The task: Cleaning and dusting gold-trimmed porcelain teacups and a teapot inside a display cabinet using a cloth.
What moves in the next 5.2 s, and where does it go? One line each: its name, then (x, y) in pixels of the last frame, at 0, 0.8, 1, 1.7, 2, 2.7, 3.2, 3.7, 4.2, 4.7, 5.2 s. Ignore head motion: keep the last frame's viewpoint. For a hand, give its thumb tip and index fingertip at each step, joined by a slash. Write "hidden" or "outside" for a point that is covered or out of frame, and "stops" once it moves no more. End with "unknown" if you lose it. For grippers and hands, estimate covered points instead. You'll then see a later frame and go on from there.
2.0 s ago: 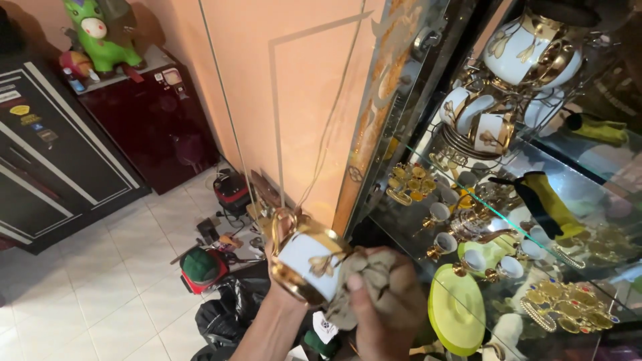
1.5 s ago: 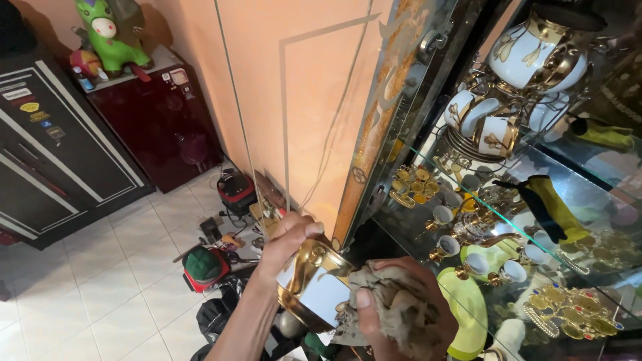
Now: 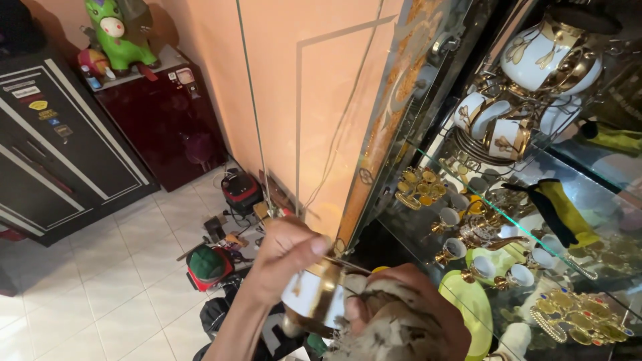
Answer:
white and gold teacup: (319, 295) (330, 298) (330, 291) (323, 291) (323, 280) (333, 281) (340, 281) (321, 278) (332, 287) (337, 284) (341, 285)
grey-brown cloth: (389, 329) (406, 320) (405, 318) (407, 326) (391, 330) (397, 323) (400, 321) (343, 344) (395, 326) (416, 313) (425, 314)
left hand: (322, 244)/(298, 274) (335, 252)/(306, 279) (318, 236)/(298, 273) (283, 223)/(310, 220) (286, 217)/(311, 219) (310, 220)/(320, 231) (319, 218)/(336, 228) (304, 226)/(322, 229) (305, 224)/(321, 229) (318, 221)/(316, 252) (326, 232)/(318, 272)
right hand: (355, 298)/(375, 285) (374, 291)/(391, 302) (376, 300)/(387, 288) (377, 319)/(396, 292) (364, 328)/(383, 300) (369, 312)/(382, 301) (363, 308)/(377, 299) (347, 345)/(349, 338) (369, 316)/(396, 296) (379, 281)/(389, 283) (381, 290)/(395, 278)

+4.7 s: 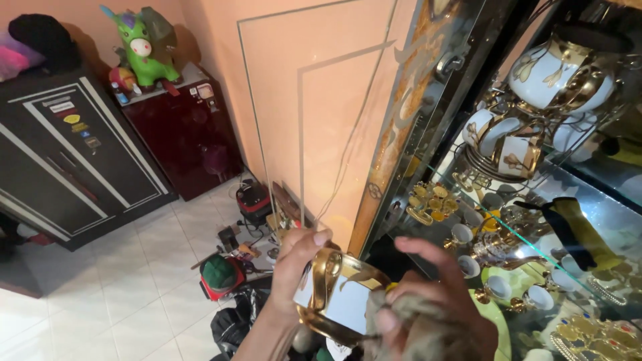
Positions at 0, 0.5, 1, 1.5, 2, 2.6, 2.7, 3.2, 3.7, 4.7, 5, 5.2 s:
white and gold teacup: (339, 297) (342, 298) (338, 294) (345, 296) (355, 296) (334, 293) (325, 289) (342, 249) (352, 244) (349, 245) (354, 248) (356, 251)
grey-brown cloth: (416, 329) (424, 330) (413, 327) (405, 332) (435, 325) (415, 316) (401, 324) (418, 292) (422, 274) (412, 260) (429, 252) (431, 251)
left hand: (321, 234)/(319, 264) (328, 245)/(320, 284) (322, 240)/(321, 277) (338, 249)/(317, 284) (348, 253)/(325, 285) (309, 253)/(322, 249) (285, 247)/(323, 254) (310, 246)/(333, 230) (314, 251)/(334, 224) (317, 248)/(335, 230) (326, 254)/(342, 243) (329, 256)/(344, 248)
right hand: (380, 295)/(390, 298) (380, 304)/(395, 293) (369, 308)/(387, 296) (374, 307)/(384, 296) (402, 296)/(410, 284) (388, 299)/(398, 295) (378, 299)/(388, 295) (399, 267)/(412, 260) (397, 260)/(410, 245) (397, 241)/(403, 229) (423, 233)/(432, 217) (417, 233)/(428, 217)

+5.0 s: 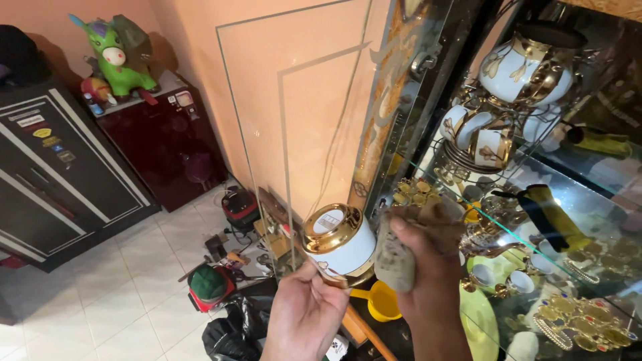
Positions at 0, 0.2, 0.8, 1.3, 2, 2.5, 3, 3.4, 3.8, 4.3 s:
white and gold teacup: (339, 245) (341, 248) (332, 238) (331, 240) (371, 255) (464, 211) (567, 192) (593, 182) (556, 154) (548, 152)
grey-brown cloth: (409, 244) (410, 243) (354, 280) (358, 273) (416, 250) (498, 302) (571, 262) (609, 241) (564, 211) (553, 204)
left hand: (313, 252)/(328, 241) (315, 254)/(329, 245) (303, 253)/(330, 242) (312, 243)/(328, 238) (387, 262)/(365, 234) (475, 219)/(471, 207) (568, 177)/(562, 165) (564, 155)/(563, 168) (523, 166)/(516, 183) (537, 114)/(509, 107)
right hand: (403, 225)/(411, 210) (397, 226)/(407, 210) (318, 265)/(338, 244) (340, 254)/(354, 242) (408, 231)/(410, 226) (502, 254)/(479, 239) (595, 215)/(570, 199) (636, 191)/(603, 172) (588, 160)/(581, 154) (573, 164)/(563, 158)

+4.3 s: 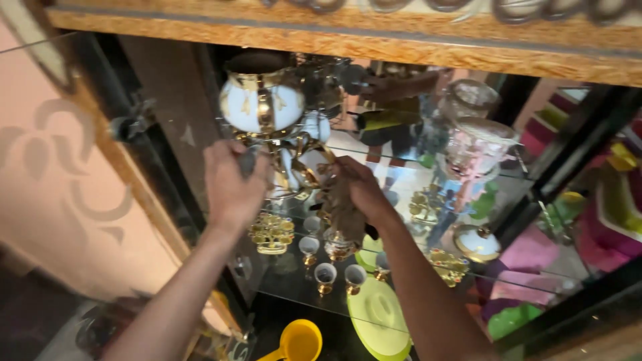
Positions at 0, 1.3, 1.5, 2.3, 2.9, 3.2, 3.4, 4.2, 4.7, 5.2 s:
white and gold teacup: (315, 164) (301, 169) (294, 170) (240, 176) (235, 163) hidden hidden hidden hidden hidden
white and gold teacup: hidden (318, 132) (321, 136) (302, 174) (299, 180) (298, 179) (298, 179) (306, 213) outside outside
grey-brown cloth: (341, 206) (337, 196) (331, 198) (280, 251) (252, 267) (277, 276) (295, 273) (334, 297) (305, 323) (267, 357)
wire rack with teapot, cups and saucers: (269, 140) (271, 146) (271, 145) (276, 140) (283, 138) stops
left hand: (264, 152)/(242, 153) (268, 148)/(224, 141) (261, 143)/(220, 126) (235, 125)/(239, 139) (237, 121)/(247, 117) (217, 169)/(222, 164) (282, 192)/(278, 180) (292, 246)/(303, 230) outside/(219, 290) outside/(187, 339)
right hand: (335, 167)/(329, 163) (329, 157)/(318, 149) (324, 157)/(316, 157) (286, 197)/(288, 182) (254, 212)/(276, 183) (288, 231)/(292, 229) (305, 218)/(321, 200) (324, 237)/(328, 198) unknown

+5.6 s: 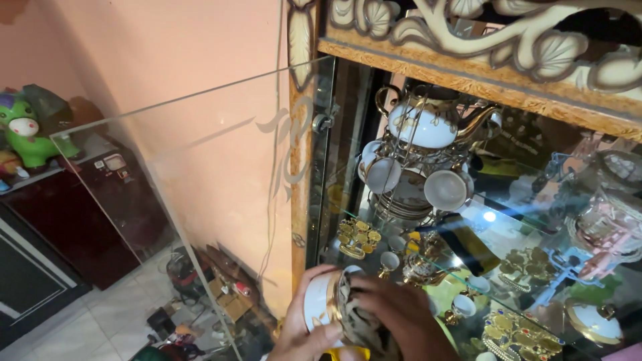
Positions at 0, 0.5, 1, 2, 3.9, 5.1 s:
white and gold teacup: (331, 304) (337, 328) (329, 322) (331, 326) (334, 339) (327, 338)
grey-brown cloth: (369, 316) (362, 346) (359, 329) (360, 342) (392, 314) (350, 281)
left hand: (337, 326)/(334, 266) (335, 328)/(341, 290) (323, 298)/(334, 286) (332, 340)/(339, 296) (332, 352)/(332, 296) (350, 356)/(323, 289)
right hand: (357, 333)/(359, 304) (351, 351)/(345, 316) outside/(363, 324) (339, 357)/(329, 341) outside/(367, 335) (336, 295)/(340, 281)

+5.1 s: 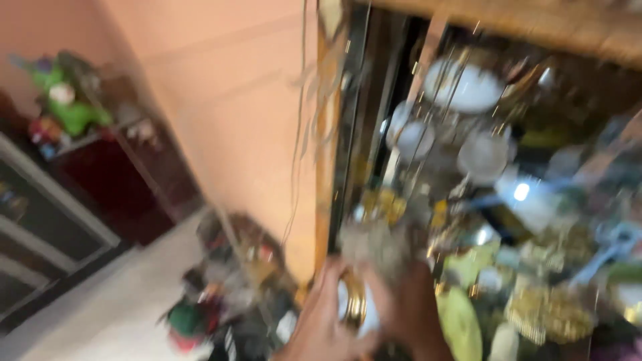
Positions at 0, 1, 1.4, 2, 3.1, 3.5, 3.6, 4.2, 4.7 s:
white and gold teacup: (355, 304) (360, 314) (344, 308) (338, 303) (338, 279) (323, 262) (320, 260) (324, 275) (331, 281)
grey-brown cloth: (379, 249) (411, 236) (412, 309) (394, 284) (391, 251) (386, 269) (388, 261) (388, 286) (394, 306)
left hand: (378, 323)/(352, 256) (376, 353)/(353, 260) (374, 335)/(345, 256) (365, 335)/(336, 250) (323, 272)/(334, 250) (283, 245)/(329, 237) (280, 242)/(323, 234) (305, 262)/(325, 255) (307, 262)/(332, 254)
right hand: (365, 262)/(369, 248) (403, 245)/(399, 206) (399, 318)/(383, 276) (382, 270)/(385, 244) (363, 267)/(372, 248) (393, 261)/(390, 256) (379, 270)/(386, 259) (371, 300)/(380, 269) (385, 306)/(383, 281)

